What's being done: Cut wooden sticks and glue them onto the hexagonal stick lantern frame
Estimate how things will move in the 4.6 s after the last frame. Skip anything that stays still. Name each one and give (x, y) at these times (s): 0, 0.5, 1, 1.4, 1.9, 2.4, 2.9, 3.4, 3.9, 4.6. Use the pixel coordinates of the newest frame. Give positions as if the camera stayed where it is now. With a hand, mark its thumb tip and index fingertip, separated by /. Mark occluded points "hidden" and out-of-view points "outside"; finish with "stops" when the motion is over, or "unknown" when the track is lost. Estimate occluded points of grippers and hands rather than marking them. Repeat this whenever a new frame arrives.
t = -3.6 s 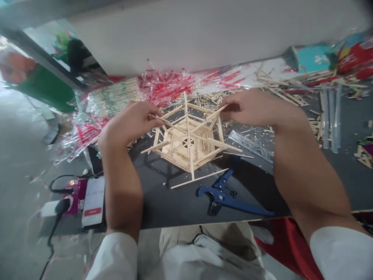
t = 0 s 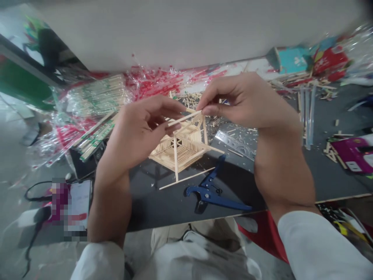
short wooden stick: (184, 119) (186, 123) (191, 123) (191, 125) (192, 125) (192, 125) (192, 124) (192, 124) (192, 124) hidden
left hand: (181, 126)/(185, 113) (183, 128)/(182, 137) unknown
right hand: (200, 113)/(201, 116) (197, 114)/(200, 115) (198, 117)/(198, 120) (195, 125)/(195, 123) (194, 126)/(195, 123) (194, 125)/(195, 124) (196, 123)/(195, 125) (194, 126)/(195, 125) (203, 112)/(200, 113) (197, 165)/(193, 167)

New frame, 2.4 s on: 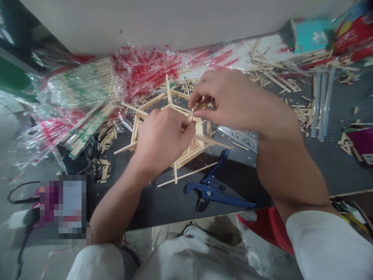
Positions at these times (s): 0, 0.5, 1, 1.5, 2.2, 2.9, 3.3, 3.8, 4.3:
left hand: (187, 126)/(173, 138) (188, 125)/(178, 143) (188, 125)/(179, 144) (189, 123)/(179, 143) (191, 121)/(176, 140) (192, 122)/(176, 140) (191, 122)/(176, 139) (187, 126)/(193, 131) (182, 124)/(187, 135)
right hand: (194, 115)/(195, 115) (197, 114)/(195, 115) (194, 117)/(196, 116) (205, 100)/(201, 101) (198, 163)/(193, 165) (196, 157)/(187, 154) (200, 151)/(186, 148) stops

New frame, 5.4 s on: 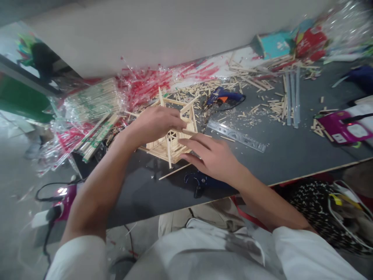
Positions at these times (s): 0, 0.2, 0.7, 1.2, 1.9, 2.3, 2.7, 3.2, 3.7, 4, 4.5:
short wooden stick: hidden hidden hidden hidden (191, 174) (189, 192) (188, 190) (187, 178) (186, 172) stops
left hand: (172, 123)/(181, 132) (173, 123)/(182, 132) (177, 124)/(182, 130) (165, 114)/(171, 121) (171, 178)/(191, 174) (170, 195)/(185, 190) (179, 191)/(183, 190) (180, 180)/(179, 181) (181, 176)/(181, 177) stops
right hand: (182, 153)/(178, 143) (183, 154)/(180, 144) (193, 164)/(191, 153) (211, 160)/(205, 153) (195, 187)/(189, 185) (193, 206)/(189, 194) (189, 201)/(187, 190) (193, 186)/(193, 171) (193, 181)/(191, 172) (182, 179)/(185, 176) (184, 179)/(185, 175)

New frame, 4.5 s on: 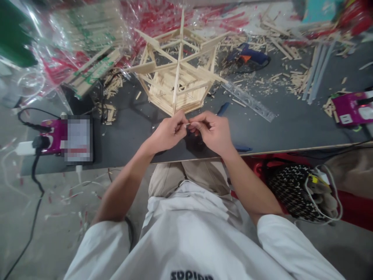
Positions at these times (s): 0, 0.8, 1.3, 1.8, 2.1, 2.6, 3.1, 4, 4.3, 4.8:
short wooden stick: (189, 124) (188, 124) (188, 126) (187, 123) (188, 121) (189, 115) (194, 122) (201, 124) stops
blue cutter pliers: (210, 135) (210, 135) (210, 135) (210, 135) (210, 135) (213, 137) (211, 137) (207, 136) (206, 136) (203, 140)
left hand: (184, 128)/(182, 130) (183, 128)/(182, 131) (182, 129)/(181, 131) (181, 125)/(184, 127) (173, 128)/(182, 128) (181, 123)/(181, 128) (182, 131)/(188, 133) (181, 141)/(193, 136) (181, 141)/(191, 138) (180, 144)/(190, 140)
right hand: (190, 121)/(188, 126) (190, 122)/(188, 127) (190, 124)/(188, 130) (190, 119)/(188, 124) (205, 138)/(203, 111) (221, 144)/(211, 124) unknown

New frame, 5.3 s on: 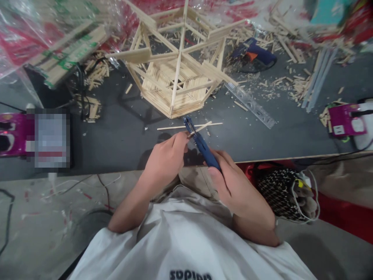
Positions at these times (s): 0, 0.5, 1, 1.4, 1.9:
short wooden stick: (199, 129) (200, 130) (209, 141) (204, 145) (190, 144)
blue cutter pliers: (202, 146) (204, 148) (213, 154) (213, 158) (214, 141)
left hand: (177, 145)/(186, 146) (176, 148)/(187, 145) (191, 154)/(198, 156) (190, 164)/(195, 160) (177, 147)/(187, 149)
right hand: (207, 166)/(200, 148) (208, 166)/(198, 152) (215, 165)/(215, 176) (219, 164)/(228, 182) (215, 150)/(226, 145)

